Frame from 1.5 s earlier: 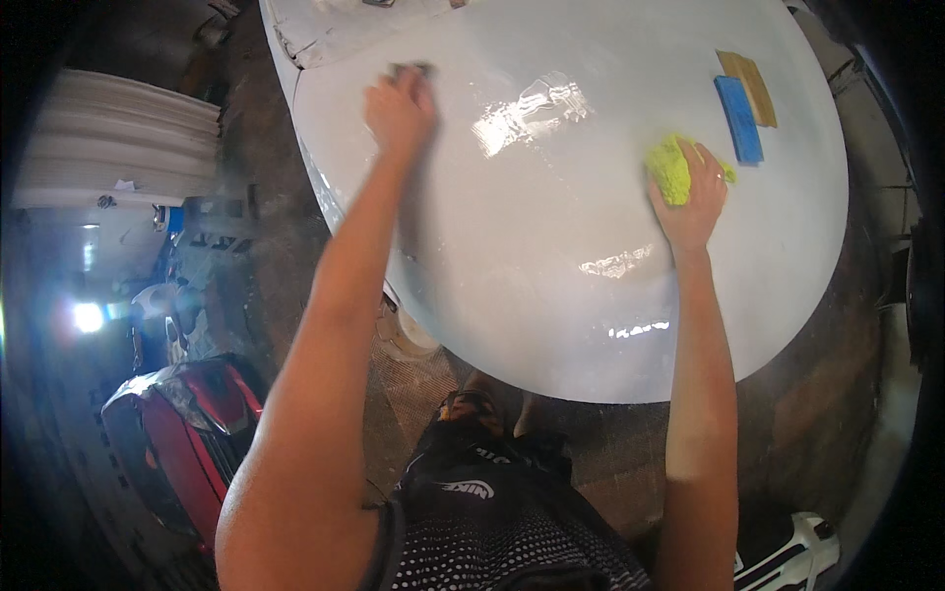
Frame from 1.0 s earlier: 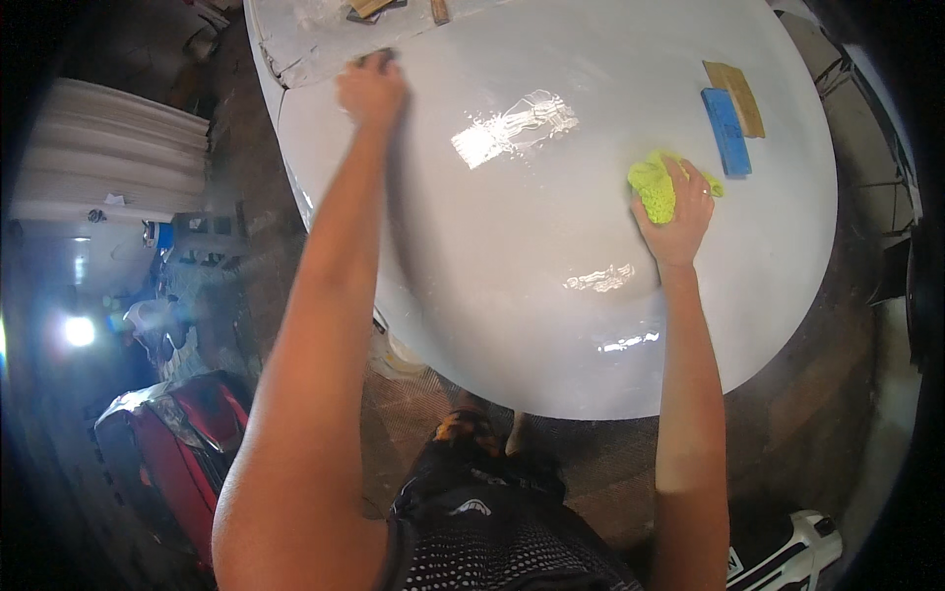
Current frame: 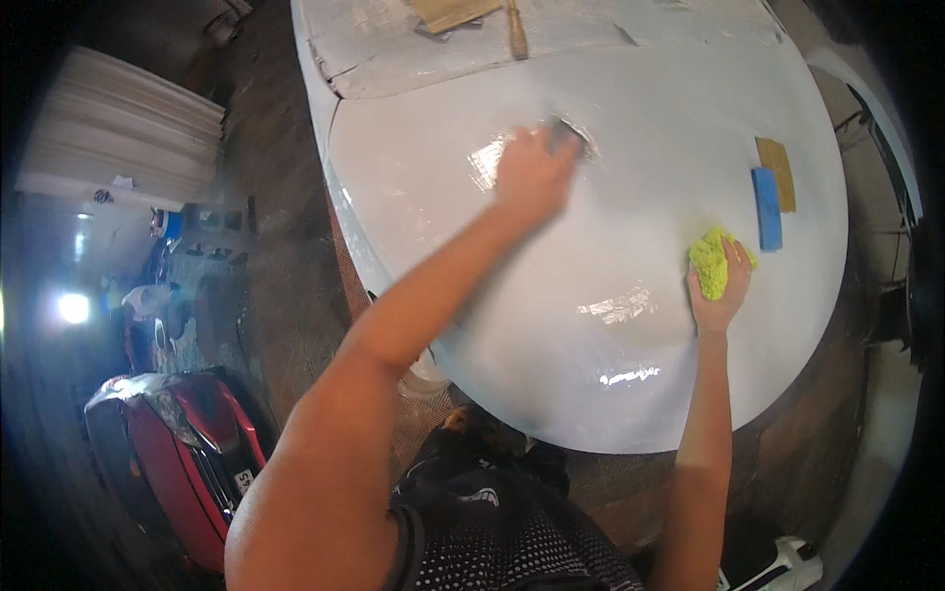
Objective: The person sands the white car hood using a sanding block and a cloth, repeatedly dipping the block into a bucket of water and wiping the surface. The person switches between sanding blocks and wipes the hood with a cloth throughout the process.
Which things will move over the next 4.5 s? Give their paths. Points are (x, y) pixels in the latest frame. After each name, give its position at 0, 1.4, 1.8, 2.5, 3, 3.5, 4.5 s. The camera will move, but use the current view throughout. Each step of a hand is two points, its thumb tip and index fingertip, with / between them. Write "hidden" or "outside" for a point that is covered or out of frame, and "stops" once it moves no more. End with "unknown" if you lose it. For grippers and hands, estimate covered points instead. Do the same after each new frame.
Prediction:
dark sanding block: (552, 142) (404, 102) (490, 97) (348, 117) (366, 132) (490, 101) (380, 114)
neon yellow cloth: (715, 260) (690, 264) (700, 264) (692, 267) (697, 268) (697, 265) (689, 265)
left hand: (518, 113)/(504, 110) (446, 104)/(428, 94) (483, 110)/(468, 95) (394, 120)/(378, 111) (389, 132)/(373, 125) (466, 106)/(454, 95) (430, 102)/(420, 103)
right hand: (692, 265)/(720, 236) (675, 277)/(704, 241) (677, 277)/(706, 241) (673, 279)/(698, 244) stops

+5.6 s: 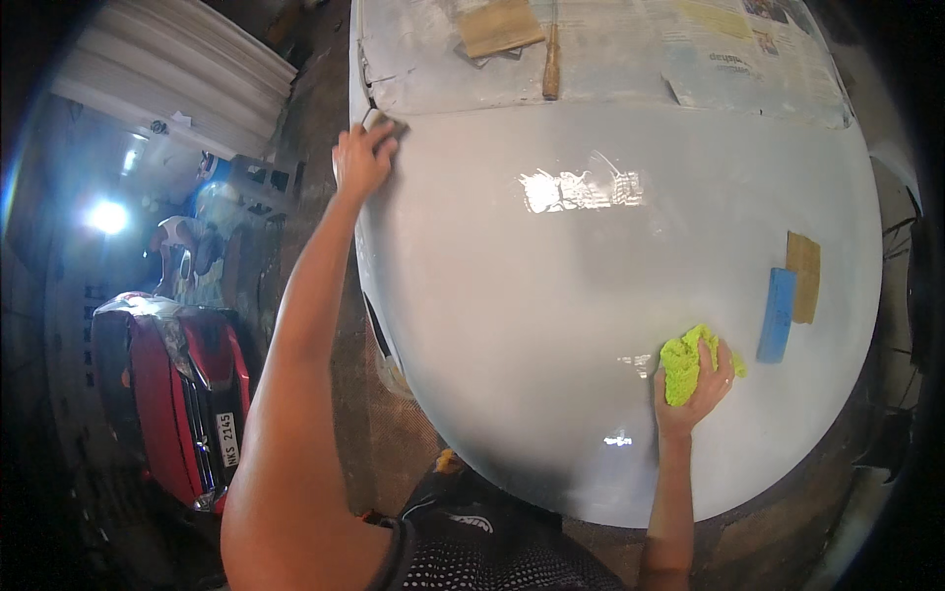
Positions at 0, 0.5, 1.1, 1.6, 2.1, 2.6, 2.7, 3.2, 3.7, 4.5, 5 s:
dark sanding block: (376, 130) (381, 136) (520, 116) (404, 127) (379, 134) (440, 126) (562, 136) (398, 129) (430, 187) (484, 238) (519, 240)
neon yellow cloth: (688, 362) (694, 363) (692, 357) (680, 351) (684, 354) (675, 351) (688, 355) (673, 351) (685, 345) (699, 343) (694, 346)
left hand: (389, 144)/(385, 126) (394, 148)/(390, 130) (514, 129)/(505, 115) (444, 135)/(434, 121) (413, 141)/(401, 131) (498, 136)/(490, 119) (543, 140)/(536, 120) (438, 139)/(429, 128) (457, 209)/(440, 193) (504, 258)/(497, 234) (521, 266)/(531, 246)
right hand: (665, 367)/(700, 338) (668, 367)/(702, 341) (667, 364)/(703, 337) (661, 361)/(695, 334) (661, 363)/(697, 334) (653, 362)/(688, 332) (660, 363)/(695, 334) (650, 362)/(686, 331) (664, 353)/(698, 325) stops

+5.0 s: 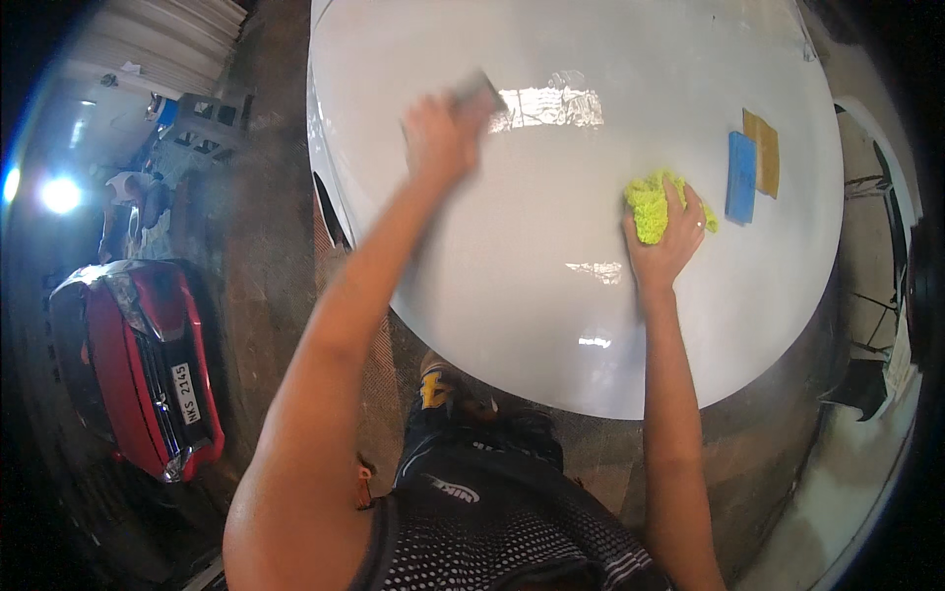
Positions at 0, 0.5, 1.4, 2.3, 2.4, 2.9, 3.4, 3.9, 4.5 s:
dark sanding block: (467, 103) (521, 245) (451, 123) (338, 85) (379, 99) (392, 112) (380, 131) (353, 70) (491, 155)
neon yellow cloth: (656, 204) (666, 124) (652, 79) (650, 68) (650, 69) (660, 70) (654, 66) (653, 70) (666, 79)
left hand: (469, 128)/(479, 109) (533, 238)/(548, 222) (459, 130)/(448, 116) (370, 85)/(354, 79) (408, 110)/(389, 100) (419, 128)/(401, 121) (408, 144)/(390, 133) (381, 78)/(363, 67) (500, 170)/(485, 148)
right hand: (630, 211)/(663, 176) (647, 137)/(670, 102) (639, 91)/(651, 54) (638, 79)/(650, 43) (641, 80)/(652, 44) (645, 79)/(655, 45) (641, 76)/(652, 43) (639, 82)/(649, 45) (649, 91)/(660, 53)

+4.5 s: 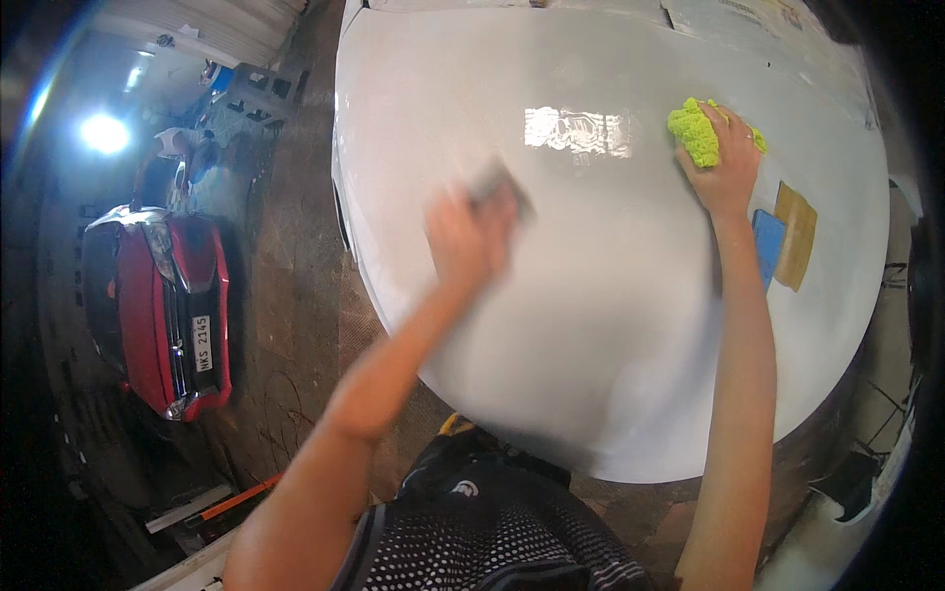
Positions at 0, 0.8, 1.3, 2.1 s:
dark sanding block: (490, 195) (378, 87) (381, 109) (537, 238)
left hand: (497, 212)/(486, 187) (406, 110)/(392, 104) (402, 124)/(388, 115) (525, 213)/(511, 195)

